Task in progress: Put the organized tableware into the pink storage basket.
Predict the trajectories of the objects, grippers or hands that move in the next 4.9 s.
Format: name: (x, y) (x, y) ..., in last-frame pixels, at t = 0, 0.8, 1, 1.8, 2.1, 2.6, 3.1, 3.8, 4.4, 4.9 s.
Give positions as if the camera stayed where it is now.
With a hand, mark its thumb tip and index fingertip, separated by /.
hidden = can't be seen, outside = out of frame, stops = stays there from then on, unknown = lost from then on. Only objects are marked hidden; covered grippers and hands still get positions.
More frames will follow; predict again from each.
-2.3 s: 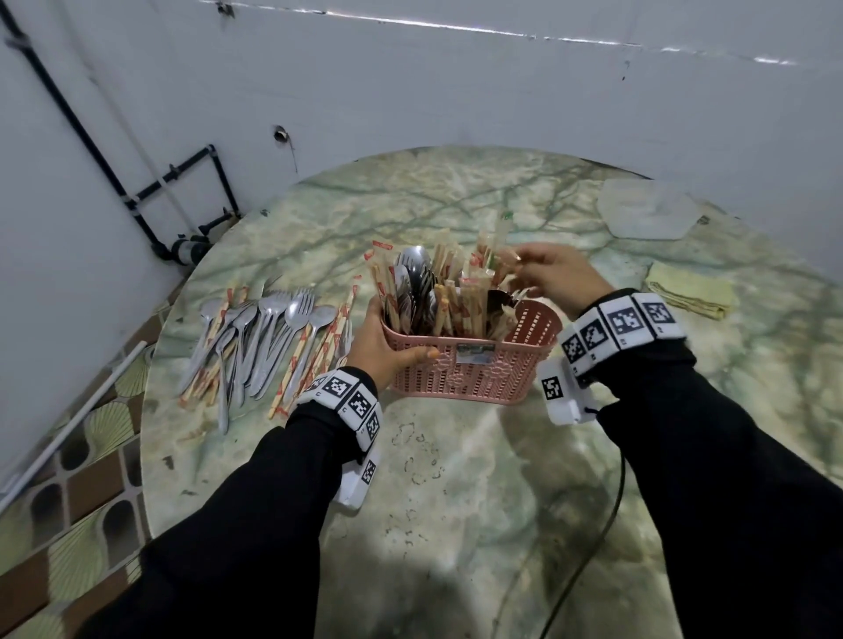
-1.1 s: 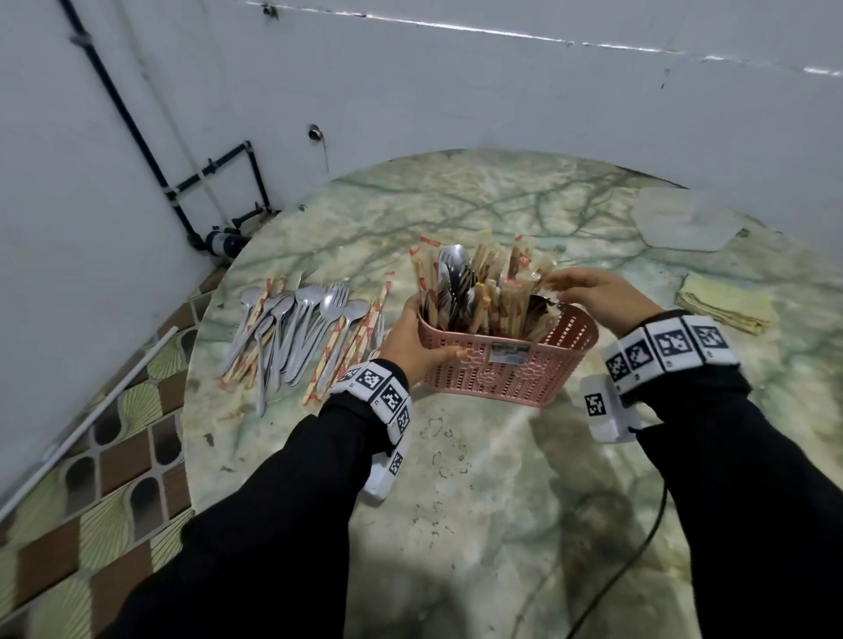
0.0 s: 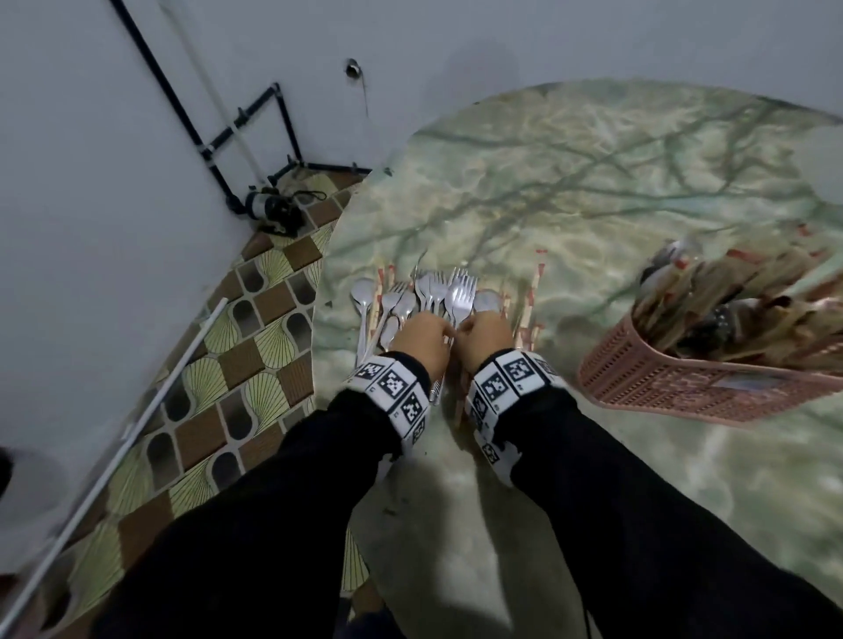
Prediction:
bunch of spoons and wrapped chopsticks: (494, 311) (494, 311) (499, 313) (482, 312) (481, 309) (494, 312) (567, 314) (553, 337) (566, 348) (545, 366)
bunch of spoon, fork and wrapped chopsticks: (456, 306) (456, 306) (456, 306) (452, 298) (452, 299) (459, 309) (474, 300) (490, 326) (478, 328) (497, 342)
left hand: (441, 336)/(456, 329) (447, 339)/(444, 343) (445, 344)/(441, 340) (441, 327)/(443, 328) (445, 318)/(447, 327) (459, 331)/(453, 346) (470, 322)/(461, 330) (498, 358)/(482, 366) (484, 361)/(470, 372) (512, 377)/(490, 378)
right hand: (462, 331)/(457, 339) (484, 340)/(486, 319) (498, 329)/(498, 323) (469, 336)/(478, 344) (477, 324)/(479, 338) (480, 333)/(484, 340) (547, 319)/(539, 329) (547, 364)/(563, 356) (553, 369)/(544, 377) (511, 399)/(532, 397)

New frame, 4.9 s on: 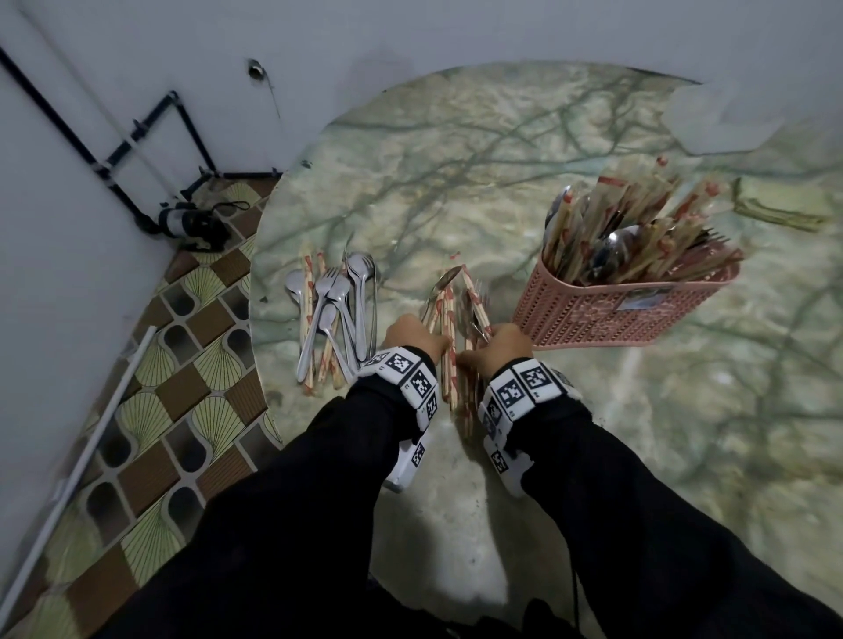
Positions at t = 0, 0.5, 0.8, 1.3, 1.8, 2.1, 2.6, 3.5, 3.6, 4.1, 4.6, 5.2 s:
bunch of spoons and wrapped chopsticks: (481, 323) (485, 322) (494, 310) (493, 286) (572, 288) outside outside hidden hidden hidden hidden hidden
bunch of spoon, fork and wrapped chopsticks: (433, 308) (427, 312) (434, 298) (423, 271) (470, 222) (622, 144) (751, 156) (807, 157) outside outside (797, 179) (757, 199)
left hand: (452, 338)/(432, 343) (437, 331)/(421, 350) (425, 315)/(418, 332) (433, 286)/(432, 290) (474, 243)/(496, 245) (618, 208)/(663, 199) (755, 223)/(793, 213) (831, 214)/outside outside outside (616, 313)/(541, 241) (581, 298)/(542, 246)
right hand: (455, 358)/(474, 354) (474, 334)/(481, 349) (492, 333)/(481, 335) (476, 292)/(477, 294) (572, 312)/(553, 311) outside (819, 160)/outside (815, 289)/(789, 213) (803, 302)/(756, 235) outside (734, 224)/(756, 217) (724, 243)/(706, 234)

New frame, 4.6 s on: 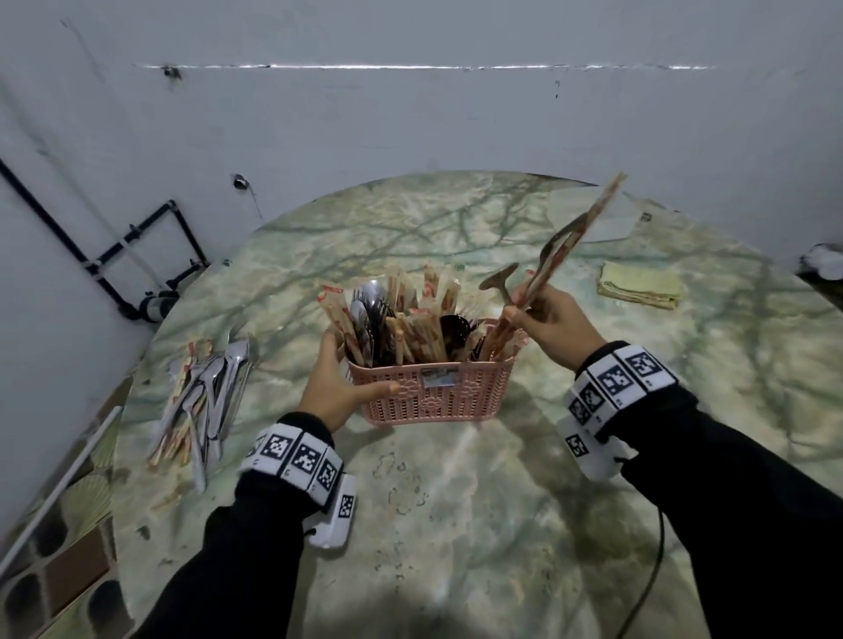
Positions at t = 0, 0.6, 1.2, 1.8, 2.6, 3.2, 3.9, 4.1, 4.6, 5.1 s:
bunch of spoon, fork and wrapped chopsticks: (543, 274) (525, 290) (512, 313) (516, 313) (505, 318) (505, 323) (497, 329) (497, 329) hidden hidden
left hand: (404, 390)/(356, 328) (393, 376)/(363, 332) (395, 377)/(364, 327) (395, 376)/(366, 331) (395, 376)/(365, 330) (395, 377)/(365, 330) (396, 377)/(366, 331) (397, 377)/(365, 328) (230, 392)/(231, 371) (130, 420)/(147, 411)
right hand: (506, 311)/(511, 306) (505, 327)/(491, 319) (514, 373)/(536, 269) (514, 289)/(509, 277) (508, 315)/(497, 311) (503, 326)/(514, 320) (488, 324)/(486, 283) (502, 346)/(505, 282) (334, 346)/(346, 329) (175, 437)/(170, 436)

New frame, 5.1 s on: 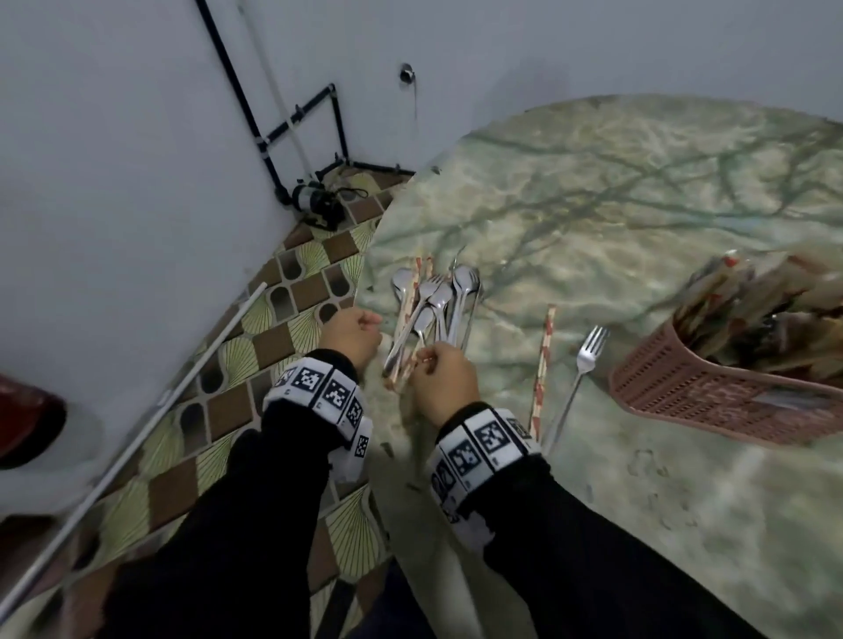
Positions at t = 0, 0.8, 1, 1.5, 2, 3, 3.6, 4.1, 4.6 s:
bunch of spoons, fork and wrapped chopsticks: (443, 310) (443, 310) (443, 310) (469, 307) (472, 319) (499, 334) (492, 319) (496, 321) (492, 314)
bunch of large fork, spoons and chopsticks: (406, 306) (406, 306) (418, 286) (423, 285) (416, 286) (406, 279) (414, 287) (417, 284) (415, 291)
left hand: (370, 329)/(382, 323) (425, 316)/(425, 314) (432, 309)/(422, 318) (430, 313)/(428, 321) (446, 320)/(432, 326) (398, 278)/(409, 286) (422, 302)/(424, 308) (427, 308)/(418, 308) (418, 304)/(419, 311)
right hand: (425, 364)/(414, 360) (436, 333)/(442, 332) (457, 325)/(453, 331) (471, 332)/(468, 335) (469, 348)/(478, 349) (534, 355)/(538, 373) (506, 326)/(508, 325) (510, 335)/(516, 335) (513, 332)/(521, 341)

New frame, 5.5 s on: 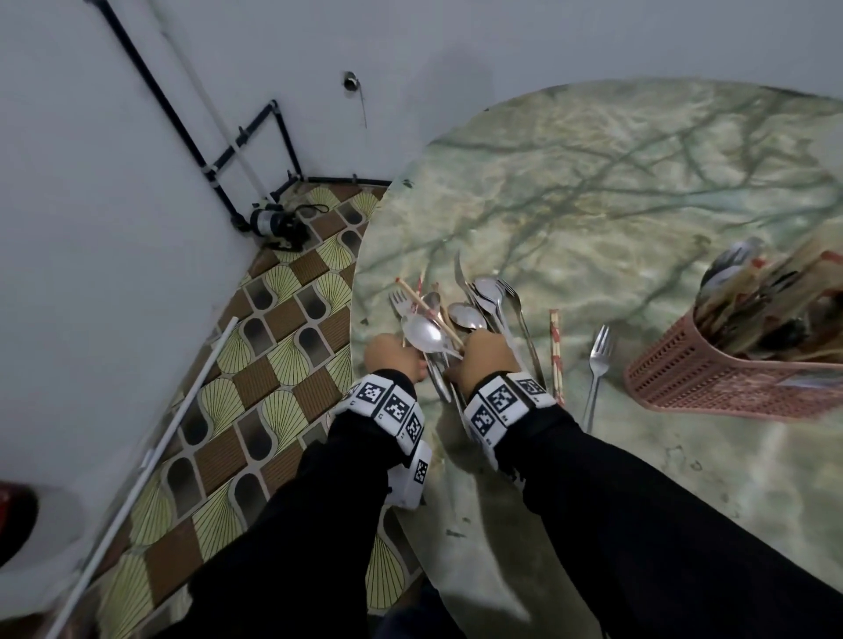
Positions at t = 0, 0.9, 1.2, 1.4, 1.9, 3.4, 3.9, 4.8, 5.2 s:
bunch of spoons, fork and wrapped chopsticks: (439, 337) (439, 358) (438, 369) (435, 370) (464, 352) (530, 300) (540, 309) (679, 303) outside
bunch of large fork, spoons and chopsticks: (406, 319) (425, 333) (430, 340) (431, 337) (422, 338) (468, 317) (469, 320) (511, 252) outside
left hand: (414, 347)/(415, 354) (425, 359)/(422, 373) (424, 363)/(428, 387) (426, 368)/(429, 387) (427, 362)/(432, 355) (485, 337)/(481, 344) (488, 346)/(482, 351) (534, 259)/(542, 267) outside
right hand: (456, 367)/(461, 361) (455, 380)/(463, 378) (447, 390)/(459, 390) (447, 398)/(456, 397) (479, 365)/(489, 377) (530, 330)/(530, 332) (517, 350)/(532, 344) (601, 291)/(610, 317) outside

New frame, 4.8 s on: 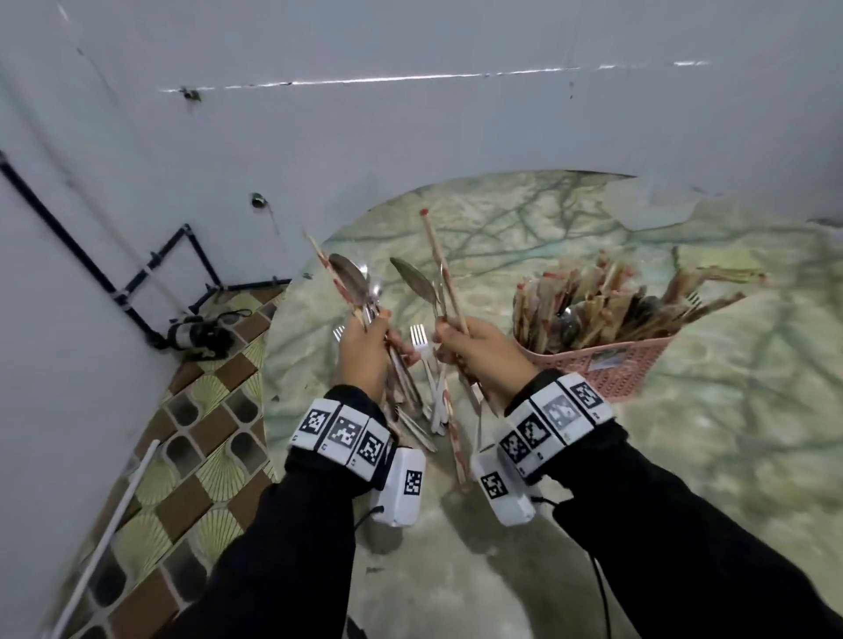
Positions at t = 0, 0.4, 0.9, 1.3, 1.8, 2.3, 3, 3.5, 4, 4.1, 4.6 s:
bunch of spoons, fork and wrapped chopsticks: (445, 316) (728, 247) outside (816, 235) (751, 259) (704, 270) (721, 302) stops
bunch of large fork, spoons and chopsticks: (366, 310) (535, 238) (647, 250) (661, 250) (640, 256) (637, 259) (637, 263) (644, 263) (654, 259) (692, 257) (763, 253)
left hand: (386, 312)/(390, 316) (531, 266)/(571, 262) (641, 288)/(674, 277) (658, 278)/(695, 272) (639, 284)/(675, 278) (638, 286)/(669, 281) (636, 288)/(674, 283) (648, 285)/(678, 279) (668, 283)/(674, 292) (697, 278)/(712, 285) (703, 321)/(650, 263)
right hand: (433, 325)/(439, 341) (635, 260)/(635, 290) (743, 277)/(774, 278) (699, 279)/(721, 264) (658, 286)/(659, 276) (643, 298)/(630, 289) (654, 326)/(651, 275) (667, 307)/(638, 278) (696, 312)/(684, 280) (688, 334)/(682, 304) (698, 312)/(707, 308)

